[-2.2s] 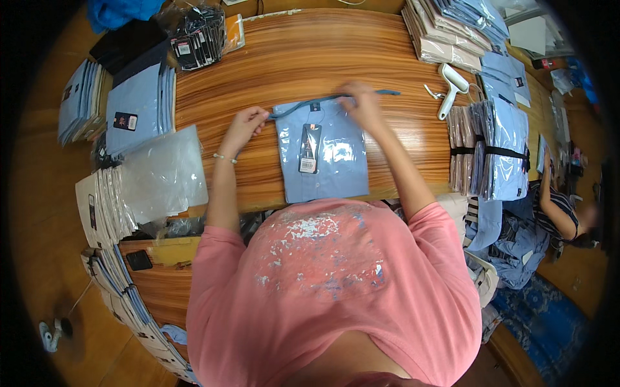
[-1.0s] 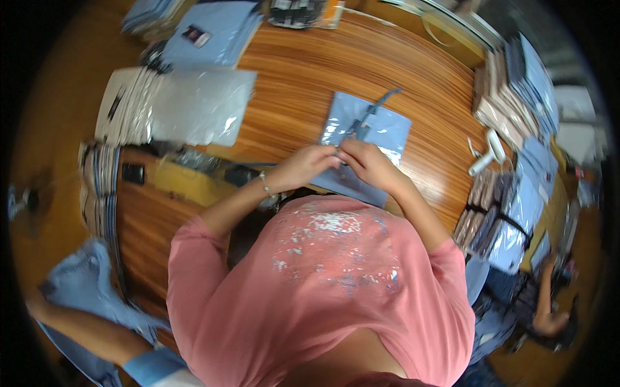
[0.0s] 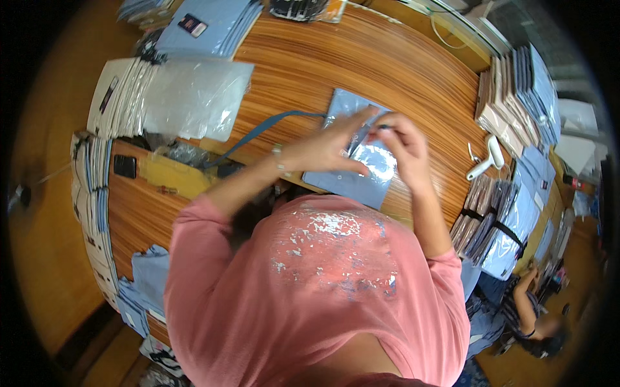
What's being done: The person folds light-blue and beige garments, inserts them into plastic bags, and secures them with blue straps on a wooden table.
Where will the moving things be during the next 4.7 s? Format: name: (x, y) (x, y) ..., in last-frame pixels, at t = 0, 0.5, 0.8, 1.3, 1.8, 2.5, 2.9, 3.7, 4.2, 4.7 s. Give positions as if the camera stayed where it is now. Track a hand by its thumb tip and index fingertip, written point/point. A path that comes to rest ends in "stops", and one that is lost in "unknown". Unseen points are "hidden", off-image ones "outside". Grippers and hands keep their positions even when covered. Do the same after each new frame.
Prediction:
blue fabric strap: (382, 128) (380, 103) (382, 104) (377, 103) (303, 124) (311, 121) stops
bagged light-blue shirt: (136, 7) (136, 7) (136, 7) (136, 7) (136, 7) (136, 7) (136, 7) outside outside outside
left hand: (364, 162)/(368, 135) (304, 76)/(296, 82) (318, 76)/(307, 84) (291, 69)/(285, 72) (281, 119)/(269, 121) (347, 161)/(357, 138) (294, 80)/(266, 54) outside outside/(144, 1) (144, 15)/(138, 21)
right hand: (391, 128)/(384, 127) (458, 128)/(454, 131) (452, 130)/(448, 133) (465, 137)/(459, 139) (411, 170)/(411, 175) (396, 160)/(403, 147) (414, 173)/(413, 160) (430, 184)/(440, 174) (430, 175)/(439, 164) (423, 153)/(430, 141)

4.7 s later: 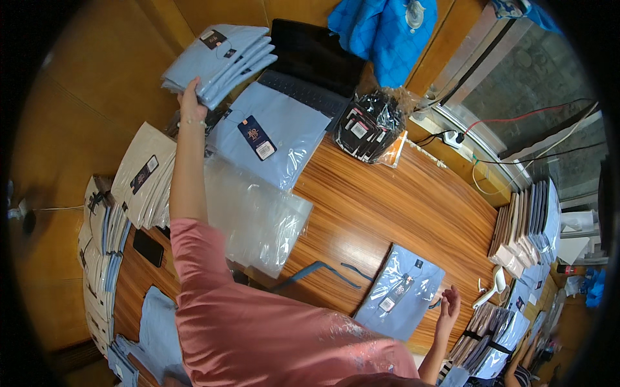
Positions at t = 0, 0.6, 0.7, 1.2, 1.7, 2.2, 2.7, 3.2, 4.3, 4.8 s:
bagged light-blue shirt: (213, 56) (363, 221) (371, 241) (358, 209) (372, 235) (496, 309) (403, 285) (400, 291) (391, 331) hidden
bagged light-blue shirt: hidden hidden hidden hidden (397, 186) (369, 212) (369, 225) (369, 225) (400, 276) (402, 298)
left hand: (199, 80)/(189, 81) (325, 255)/(308, 225) (332, 256)/(320, 224) (321, 220)/(304, 198) (345, 275)/(326, 257) (345, 244)/(353, 225) (364, 277)/(369, 266) (375, 279)/(367, 253) (358, 270)/(356, 253) (357, 249)/(344, 225)
right hand: (445, 299)/(452, 287) (423, 231)/(397, 223) (417, 242)/(394, 233) (390, 255)/(395, 244) (389, 265)/(388, 257) (524, 301)/(528, 285) (445, 267)/(446, 259) (439, 269)/(452, 261) (429, 304)/(431, 278) (415, 325)/(428, 307)

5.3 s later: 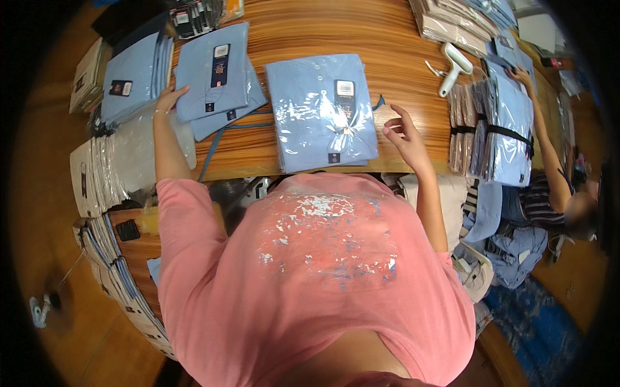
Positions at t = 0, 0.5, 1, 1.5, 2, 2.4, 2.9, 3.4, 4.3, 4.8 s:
bagged light-blue shirt: (212, 73) (165, 88) (324, 106) (326, 106) (323, 116) (323, 116) hidden hidden hidden hidden
bagged light-blue shirt: (237, 108) (237, 108) (237, 108) (212, 86) (217, 71) (204, 59) (332, 110) (329, 107) stops
left hand: (189, 86)/(182, 87) (161, 71)/(148, 59) (290, 130)/(275, 110) (205, 116)/(203, 118) (208, 81)/(202, 68) (191, 92)/(130, 108) (297, 108)/(274, 91) (289, 135)/(288, 125) (312, 93)/(312, 69) (315, 102)/(318, 76)
right hand: (385, 130)/(391, 108) (369, 99)/(366, 80) (371, 116)/(374, 104) (376, 115)/(379, 104) (259, 62)/(237, 35) (282, 17)/outside (370, 84)/(386, 70) (367, 136)/(370, 124) (318, 94)/(324, 67) (317, 103)/(323, 78)

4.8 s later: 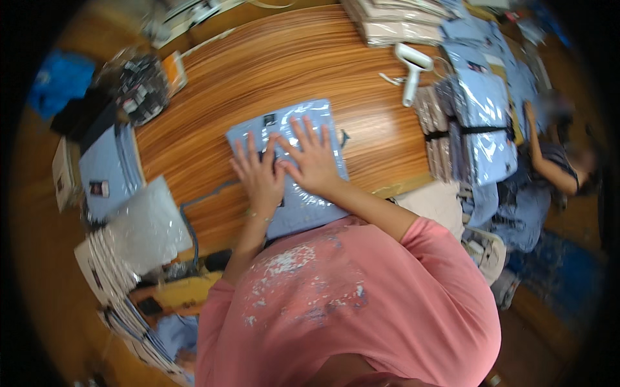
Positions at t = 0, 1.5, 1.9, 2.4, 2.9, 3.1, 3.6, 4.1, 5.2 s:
left hand: (278, 161)/(273, 135) (256, 122)/(247, 101) (272, 125)/(265, 111) (273, 127)/(267, 111) (272, 128)/(266, 112) (272, 129)/(267, 112) (276, 118)/(262, 104) (261, 115)/(249, 115) (261, 213)/(256, 197)
right hand: (280, 165)/(278, 137) (284, 117)/(280, 88) (277, 127)/(276, 109) (277, 129)/(275, 111) (278, 130)/(275, 111) (280, 130)/(276, 112) (277, 114)/(278, 94) (288, 100)/(298, 90) (342, 193)/(346, 167)

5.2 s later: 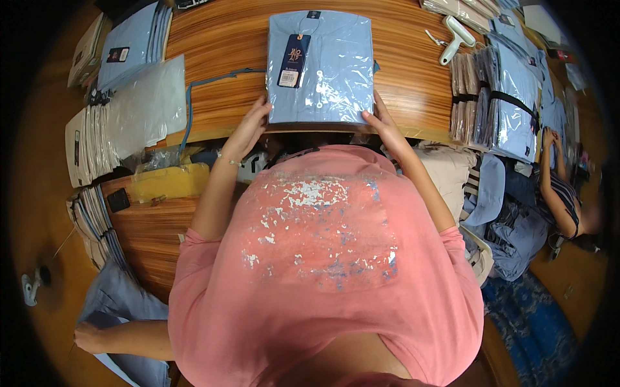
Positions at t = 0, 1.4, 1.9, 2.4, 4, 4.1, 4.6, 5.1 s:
blue fabric strap: (252, 70) (246, 71) (280, 57) (280, 57) (354, 64) (354, 62) (341, 51) (351, 61)
left hand: (272, 101)/(271, 93) (202, 73)/(200, 80) (332, 61)/(329, 60) (331, 59)/(325, 60) (335, 60)/(339, 56) stops
right hand: (362, 106)/(371, 91) (405, 68)/(408, 72) (339, 65)/(341, 63) (336, 62)/(340, 64) (361, 49)/(362, 52) (361, 51)/(362, 53) (346, 54)/(348, 48) (372, 63)/(374, 66)

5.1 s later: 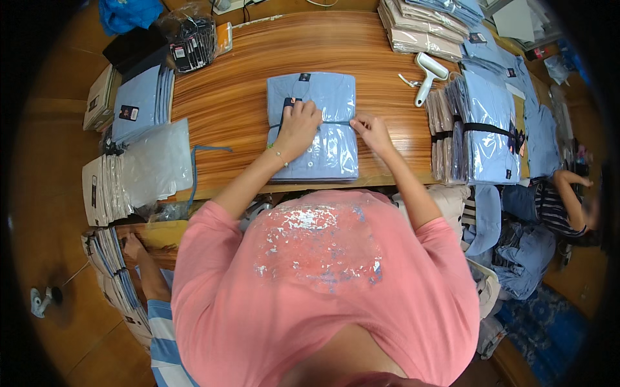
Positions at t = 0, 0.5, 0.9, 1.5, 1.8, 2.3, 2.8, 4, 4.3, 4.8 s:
blue fabric strap: (330, 122) (341, 122) (335, 118) (341, 131) (345, 129) (351, 124) (349, 129) (343, 130) (344, 129) (348, 126)
left hand: (319, 121)/(316, 116) (334, 113)/(329, 123) (331, 108)/(327, 121) (335, 139)/(334, 131) (341, 128)/(339, 124) (356, 125)/(347, 128) (351, 131)/(346, 129) (340, 128)/(345, 127) (338, 131)/(337, 122) (347, 127)/(351, 123)
right hand: (351, 120)/(354, 122) (355, 119)/(357, 126) (345, 123)/(349, 124) (349, 134)/(350, 138) (350, 133)/(350, 136) (350, 132)/(345, 132) (356, 128)/(358, 128) (341, 145)/(343, 143) (350, 135)/(349, 132) (345, 128)/(340, 123)

